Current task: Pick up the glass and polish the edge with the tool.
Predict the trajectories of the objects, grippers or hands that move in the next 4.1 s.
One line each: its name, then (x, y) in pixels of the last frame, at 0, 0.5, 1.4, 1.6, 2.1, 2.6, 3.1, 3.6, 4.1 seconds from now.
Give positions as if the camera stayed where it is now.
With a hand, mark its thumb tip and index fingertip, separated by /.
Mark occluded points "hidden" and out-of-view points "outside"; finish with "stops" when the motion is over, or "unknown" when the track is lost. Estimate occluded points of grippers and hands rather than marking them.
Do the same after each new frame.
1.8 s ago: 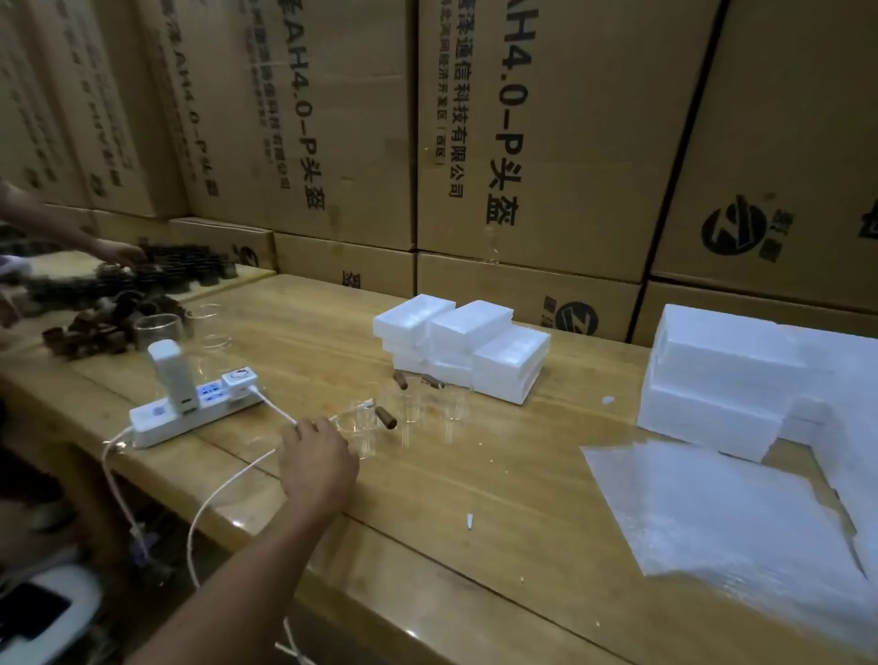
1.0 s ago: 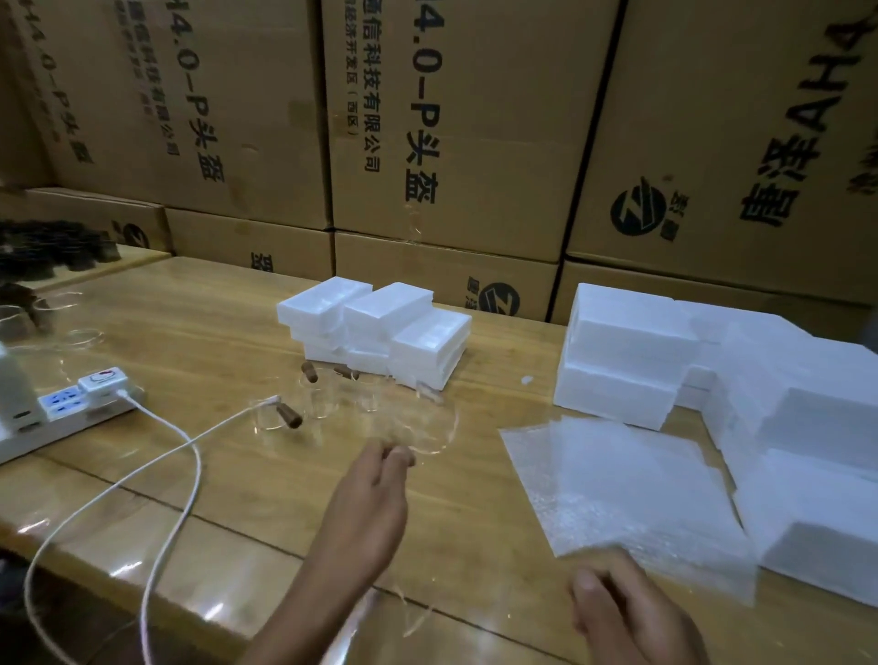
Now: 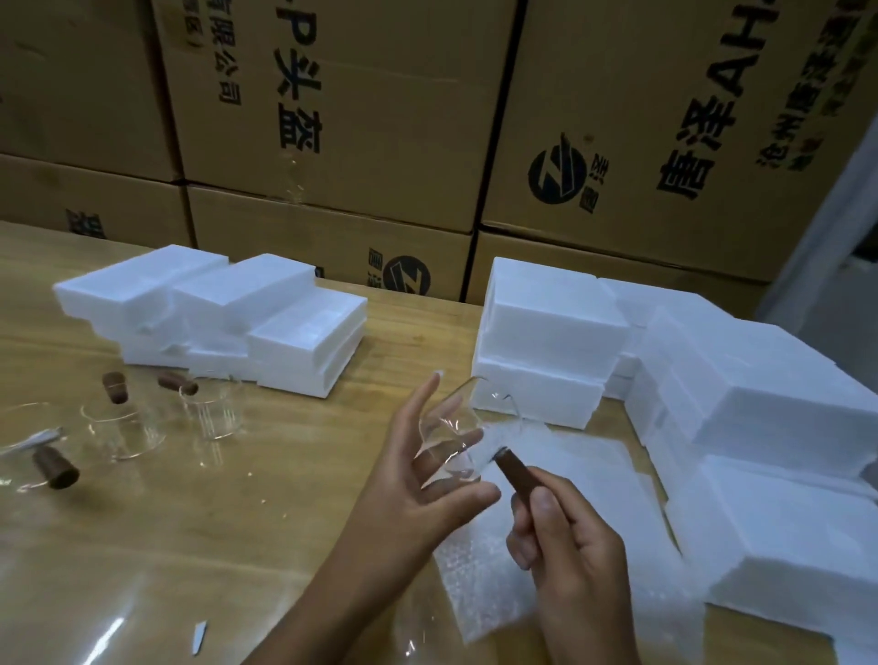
small glass cup with wooden handle: (469, 429) (465, 461) (448, 478) (454, 477) (471, 465) (466, 471) (457, 471) (471, 468) (452, 480)
left hand: (500, 488)/(443, 375) (433, 429)/(452, 404) (472, 474)/(439, 433) (430, 442)/(444, 437) (493, 495)/(466, 423) (424, 440)/(455, 427) (494, 496)/(449, 424) (439, 449)/(460, 418) (471, 472)/(444, 440)
right hand: (536, 489)/(502, 469) (508, 499)/(478, 490) (505, 499)/(472, 506) (511, 488)/(476, 507) (527, 485)/(491, 508) (521, 485)/(486, 512) (516, 483)/(482, 507) (527, 484)/(492, 502) (514, 505)/(488, 510)

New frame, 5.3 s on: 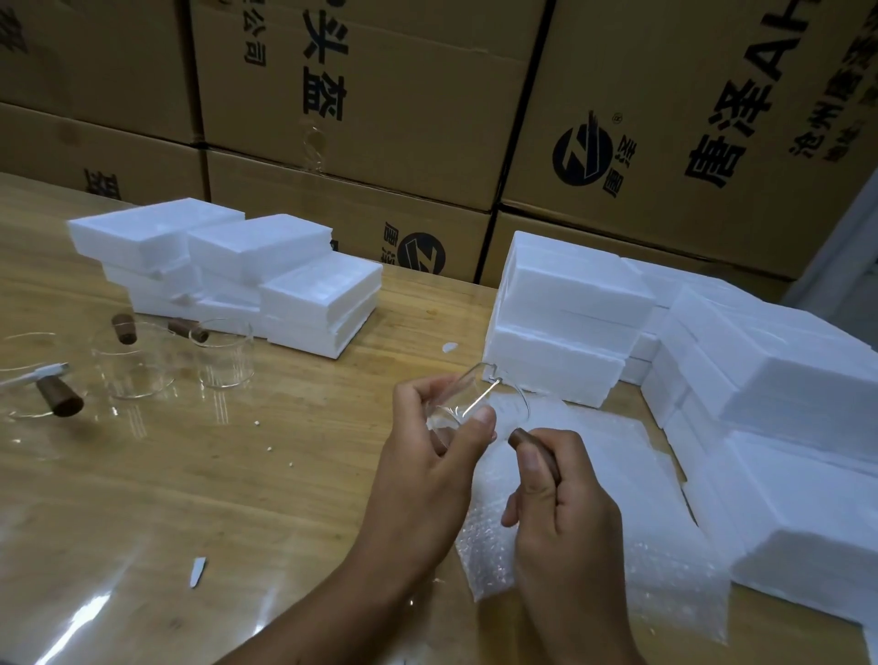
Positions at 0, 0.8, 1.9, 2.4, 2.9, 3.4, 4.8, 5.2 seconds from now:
small glass cup with wooden handle: (479, 409) (493, 419) (490, 414) (515, 435) stops
left hand: (490, 406)/(466, 376) (493, 391)/(509, 424) (530, 457)/(489, 359) (548, 474)/(510, 396) (519, 430)/(510, 390) (521, 434)/(520, 388) (504, 448)/(482, 388) (521, 431)/(540, 395)
right hand: (528, 449)/(505, 452) (543, 431)/(520, 440) (548, 435)/(521, 446) (577, 433)/(548, 486) (581, 432)/(559, 437) (575, 437)/(559, 440) (572, 446)/(554, 433) (581, 427)/(562, 433)

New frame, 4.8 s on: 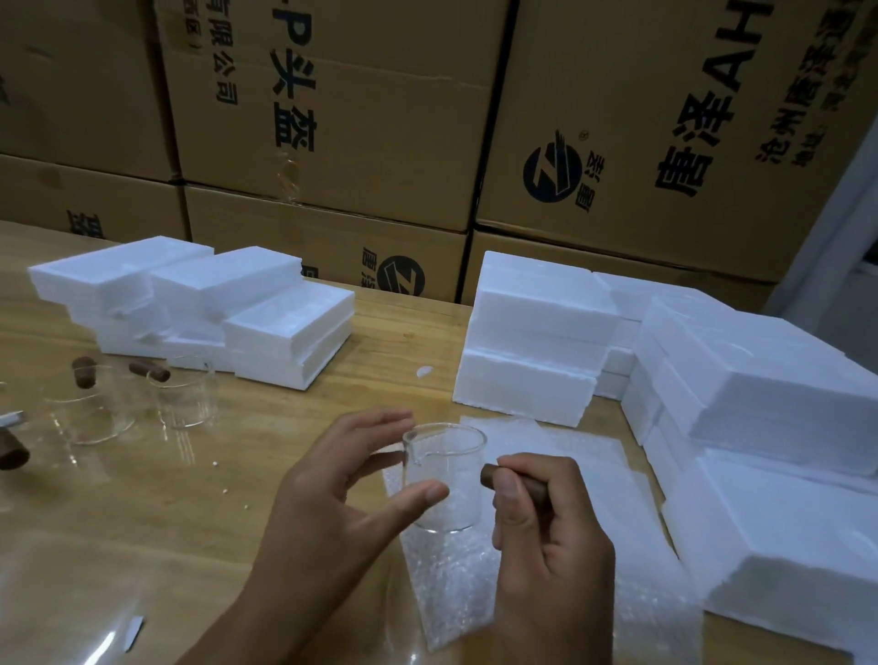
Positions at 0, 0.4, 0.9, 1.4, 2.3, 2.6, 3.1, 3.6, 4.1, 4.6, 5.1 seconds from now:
small glass cup with wooden handle: (444, 476) (443, 478) (423, 502) (449, 478) (418, 524) (434, 507) (459, 483) (445, 498) (425, 513) (458, 487) (451, 487)
left hand: (443, 486)/(426, 421) (452, 470)/(474, 430) (458, 528)/(476, 430) (468, 498)/(439, 410) (437, 508)/(475, 460) (447, 509)/(456, 436) (460, 486)/(425, 435) (448, 487)/(470, 456) (436, 505)/(462, 441) (455, 493)/(432, 429) (451, 472)/(429, 427)
right hand: (508, 483)/(493, 469) (516, 462)/(498, 470) (500, 484)/(488, 484) (523, 487)/(506, 481) (484, 512)/(468, 500) (502, 505)/(489, 496) (524, 491)/(512, 483) (513, 501)/(500, 489) (492, 511)/(477, 498) (526, 500)/(513, 485) (516, 485)/(503, 490)

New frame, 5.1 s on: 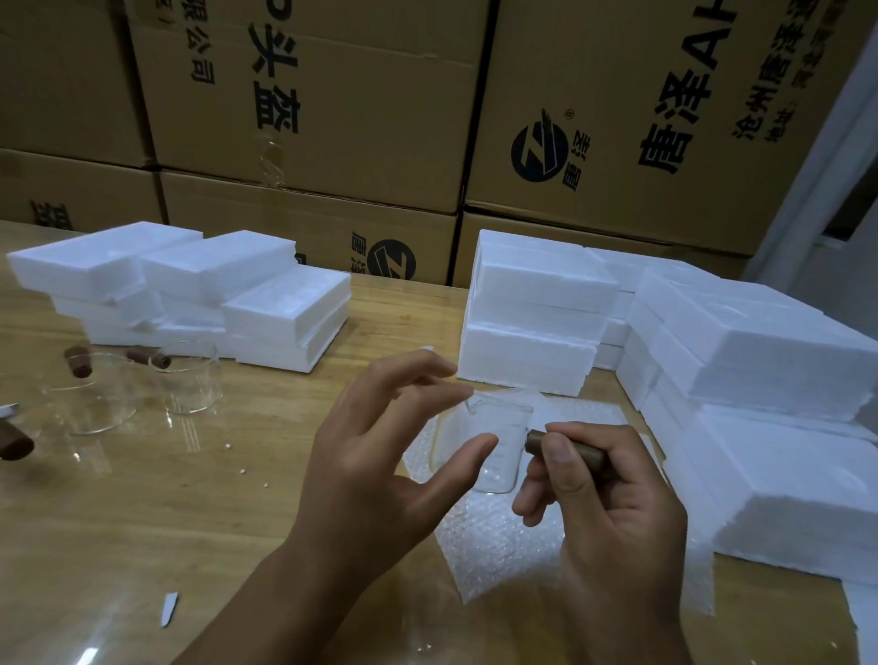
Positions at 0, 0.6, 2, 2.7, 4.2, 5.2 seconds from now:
small glass cup with wooden handle: (486, 443) (478, 450) (472, 463) (496, 445) (465, 474) (505, 440)
left hand: (487, 427)/(459, 388) (475, 433)/(487, 400) (409, 386)/(467, 403) (417, 400)/(463, 401) (454, 406)/(499, 417) (428, 397)/(471, 404)
right hand: (549, 436)/(537, 442) (537, 443)/(530, 442) (537, 463)/(516, 444) (555, 453)/(543, 434) (507, 480)/(507, 461) (554, 455)/(544, 438)

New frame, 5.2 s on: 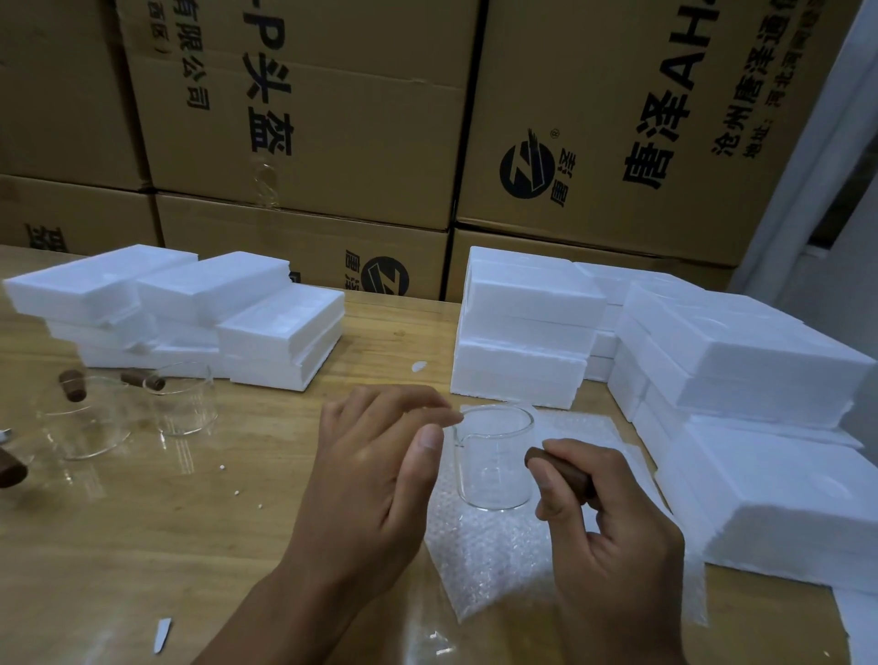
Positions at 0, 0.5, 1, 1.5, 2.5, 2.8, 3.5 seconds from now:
small glass cup with wooden handle: (494, 457) (498, 455) (470, 478) (459, 488) (474, 456) (472, 448) (477, 446)
left hand: (417, 416)/(461, 422) (435, 428)/(472, 427) (464, 446)/(494, 434) (436, 420)/(489, 432) (479, 467)/(476, 418) (491, 484)/(482, 419) (505, 501)/(481, 411)
right hand: (542, 470)/(533, 453) (534, 461)/(532, 448) (504, 483)/(499, 467) (494, 491)/(490, 475) (507, 480)/(511, 455) (497, 480)/(510, 456) (525, 456)/(515, 472)

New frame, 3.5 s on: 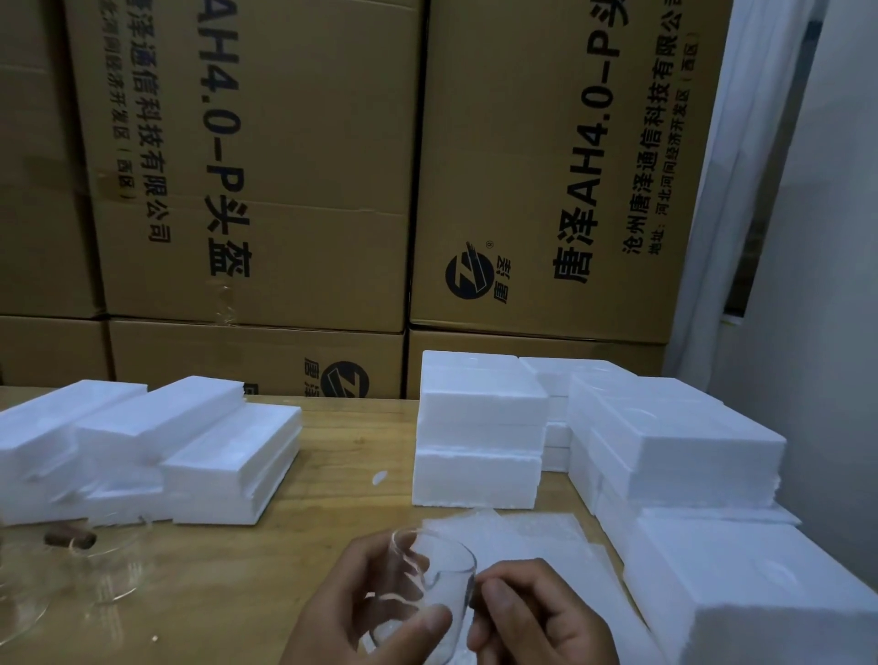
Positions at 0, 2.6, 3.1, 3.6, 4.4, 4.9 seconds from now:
small glass cup with wooden handle: (425, 590) hidden (573, 458) (639, 534) (528, 594) (496, 595)

